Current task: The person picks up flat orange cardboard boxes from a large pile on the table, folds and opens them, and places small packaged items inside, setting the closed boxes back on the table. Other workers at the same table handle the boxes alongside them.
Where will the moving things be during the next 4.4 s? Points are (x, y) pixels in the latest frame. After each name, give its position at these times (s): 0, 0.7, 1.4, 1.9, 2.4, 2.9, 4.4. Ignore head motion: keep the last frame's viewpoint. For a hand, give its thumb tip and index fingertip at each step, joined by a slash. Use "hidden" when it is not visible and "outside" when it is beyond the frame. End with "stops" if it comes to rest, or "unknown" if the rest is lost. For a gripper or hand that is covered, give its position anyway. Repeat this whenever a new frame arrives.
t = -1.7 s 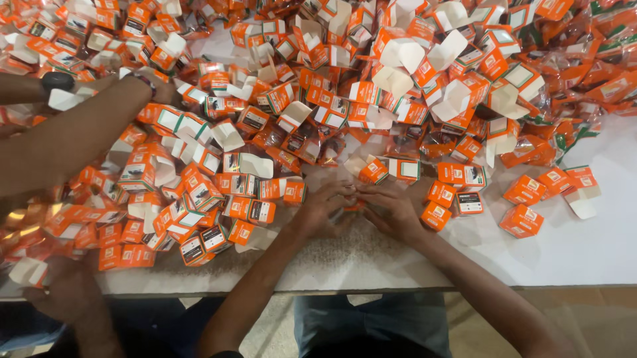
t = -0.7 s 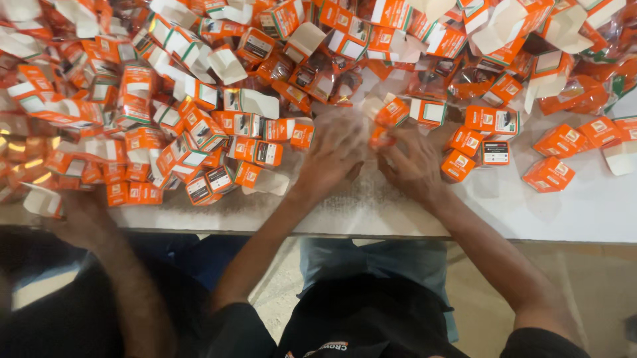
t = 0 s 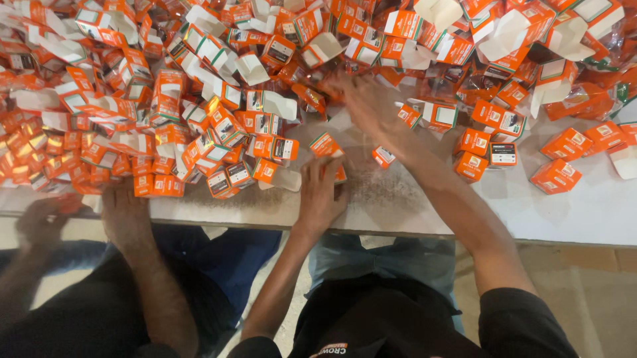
small orange cardboard box: (337, 173) (326, 184) (399, 190) (404, 194) (403, 196) (404, 193) (392, 188)
orange plastic packet: (333, 92) (365, 205) (437, 199) (410, 196) (402, 199) (402, 197) hidden
open orange cardboard box: (325, 148) (359, 138) (360, 120) stops
left hand: (344, 190)/(341, 161) (331, 194)/(325, 150) (401, 207)/(399, 173) (408, 211)/(409, 171) (408, 215)/(410, 172) (408, 214)/(407, 170) (388, 206)/(390, 181)
right hand: (338, 92)/(336, 66) (362, 194)/(352, 180) (439, 211)/(442, 184) (405, 209)/(407, 184) (420, 197)/(410, 183) (411, 199)/(411, 185) (396, 208)/(401, 187)

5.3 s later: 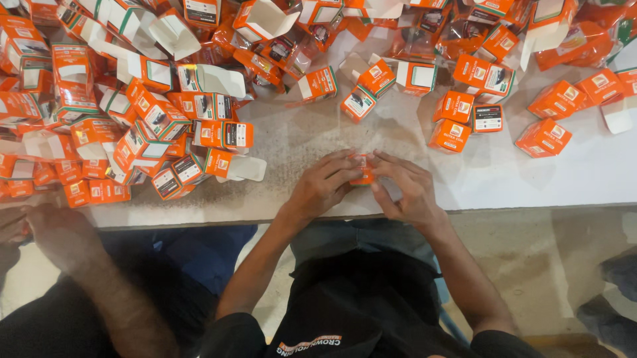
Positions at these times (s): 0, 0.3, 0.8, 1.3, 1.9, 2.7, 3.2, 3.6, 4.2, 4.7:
small orange cardboard box: (358, 102) (358, 102) (358, 102) (358, 102) (437, 82) (449, 83) stops
small orange cardboard box: (362, 169) (362, 167) (362, 166) (364, 162) (489, 126) hidden hidden hidden hidden hidden
small orange cardboard box: hidden hidden hidden hidden hidden (562, 28) (383, 175) (348, 172) (374, 162) (372, 163)
orange plastic packet: hidden hidden hidden hidden hidden hidden hidden (410, 42) (384, 172) (378, 166)
small orange cardboard box: (450, 136) (450, 136) (450, 136) (450, 136) (548, 110) hidden hidden hidden hidden hidden
small orange cardboard box: (454, 107) (454, 107) (454, 107) (454, 107) (562, 82) hidden hidden hidden hidden hidden
orange box with black label: (487, 119) (487, 119) (487, 119) (487, 119) (592, 86) (610, 62) stops
small orange cardboard box: (483, 76) (483, 76) (483, 76) (483, 76) (516, 53) hidden hidden hidden hidden hidden
small orange cardboard box: (542, 138) (542, 138) (542, 138) (542, 138) (592, 123) hidden hidden hidden hidden hidden
orange box with white panel: (416, 77) (416, 77) (416, 77) (416, 77) (478, 69) (498, 82) stops
left hand: (354, 186)/(356, 174) (358, 190)/(358, 179) (359, 190)/(352, 182) (364, 179)/(362, 125) (502, 143)/(536, 82) (410, 192)/(414, 170) (396, 192)/(373, 138) (365, 184)/(342, 147) (387, 186)/(373, 145) (380, 185)/(372, 143)
right hand: (374, 183)/(374, 173) (371, 178)/(366, 163) (373, 183)/(369, 174) (383, 169)/(399, 137) (499, 120)/(532, 80) (526, 90)/(567, 25) (404, 170)/(397, 151) (409, 33)/(407, 6) (394, 184)/(394, 164) (378, 193)/(388, 152)

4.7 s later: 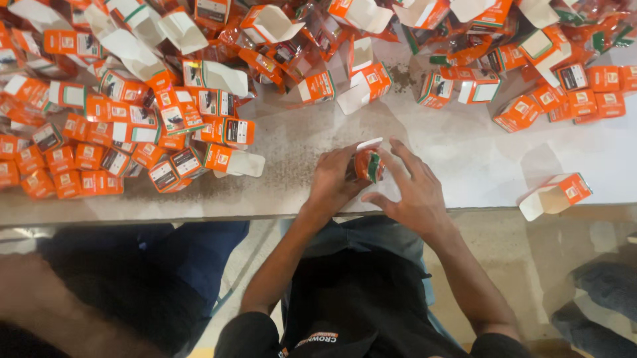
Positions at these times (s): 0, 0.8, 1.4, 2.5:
left hand: (371, 184)/(365, 144) (371, 178)/(362, 142) (361, 177)/(358, 154) (353, 187)/(352, 179)
right hand: (370, 190)/(380, 151) (372, 171)/(365, 156) (371, 176)/(381, 149) (369, 186)/(367, 170)

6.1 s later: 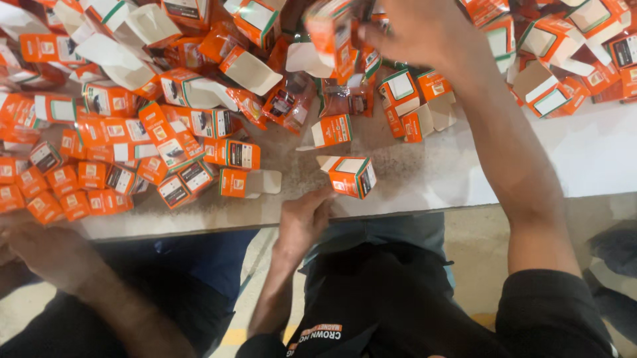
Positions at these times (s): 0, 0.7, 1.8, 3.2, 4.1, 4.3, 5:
small orange cardboard box: (351, 176) (354, 181) (319, 209) (317, 159) hidden hidden hidden
small orange cardboard box: hidden hidden hidden hidden (238, 70) (331, 170) (382, 160)
orange plastic packet: hidden hidden hidden hidden (357, 95) (354, 89) (387, 174)
left hand: (329, 198)/(336, 188) (327, 197)/(341, 181) (301, 197)/(300, 190) (345, 177)/(281, 120) (296, 90)/(185, 56) (358, 188)/(307, 142) (386, 183)/(377, 134)
right hand: (361, 51)/(365, 22) (349, 105)/(347, 83) (379, 173)/(419, 97) (373, 142)/(415, 58) (355, 63)/(363, 9) (350, 137)/(342, 94) (386, 181)/(395, 160)

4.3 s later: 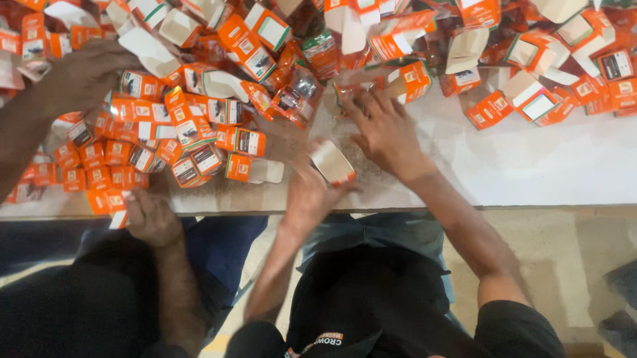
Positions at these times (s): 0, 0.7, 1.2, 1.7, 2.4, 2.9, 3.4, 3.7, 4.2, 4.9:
small orange cardboard box: (333, 165) (385, 160) (385, 163) (382, 167) (382, 162) (379, 172) (382, 173) (382, 174) (382, 178) (471, 110)
orange plastic packet: (358, 92) (385, 171) (378, 172) (376, 173) hidden hidden hidden hidden hidden hidden
left hand: (359, 185)/(313, 137) (388, 185)/(380, 135) (388, 183)/(382, 140) (383, 189)/(380, 143) (375, 181)/(381, 158) (367, 187)/(373, 173) (371, 190)/(374, 180) (371, 191)/(374, 182) (375, 196)/(378, 188) (361, 173)/(359, 147)
right hand: (354, 137)/(348, 96) (386, 179)/(394, 159) (380, 175)/(388, 161) (370, 198)/(385, 162) (381, 182)/(383, 160) (386, 189)/(392, 183) (387, 188)/(385, 178) (390, 188)/(386, 180) (388, 194)/(389, 191) (395, 114)/(405, 95)

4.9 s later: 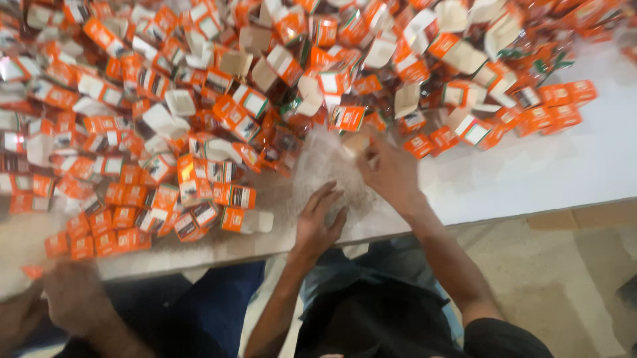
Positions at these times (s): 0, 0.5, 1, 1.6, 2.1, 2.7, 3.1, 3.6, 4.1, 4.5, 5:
small orange cardboard box: (358, 147) (313, 194) (312, 188) (334, 186) (341, 194) (338, 191) (342, 194) (337, 191) stops
orange plastic packet: hidden hidden (348, 110) (368, 184) (353, 199) (343, 200) (342, 202) (338, 197) (336, 195) (335, 188) hidden
left hand: (344, 210)/(338, 187) (327, 195)/(297, 174) (325, 191)/(301, 172) (345, 200)/(328, 173) (354, 208)/(345, 179) (346, 203)/(341, 178) (352, 205)/(344, 184) (349, 204)/(341, 179) (349, 202)/(329, 171) (338, 197)/(327, 175) (336, 202)/(336, 183)
right hand: (363, 157)/(368, 140) (319, 202)/(320, 195) (334, 120)/(335, 88) (369, 181)/(373, 156) (351, 201)/(353, 185) (345, 214)/(343, 187) (345, 212)/(346, 192) (341, 200)/(344, 188) (342, 192)/(345, 185) (346, 205)/(345, 179) (342, 204)/(338, 184)

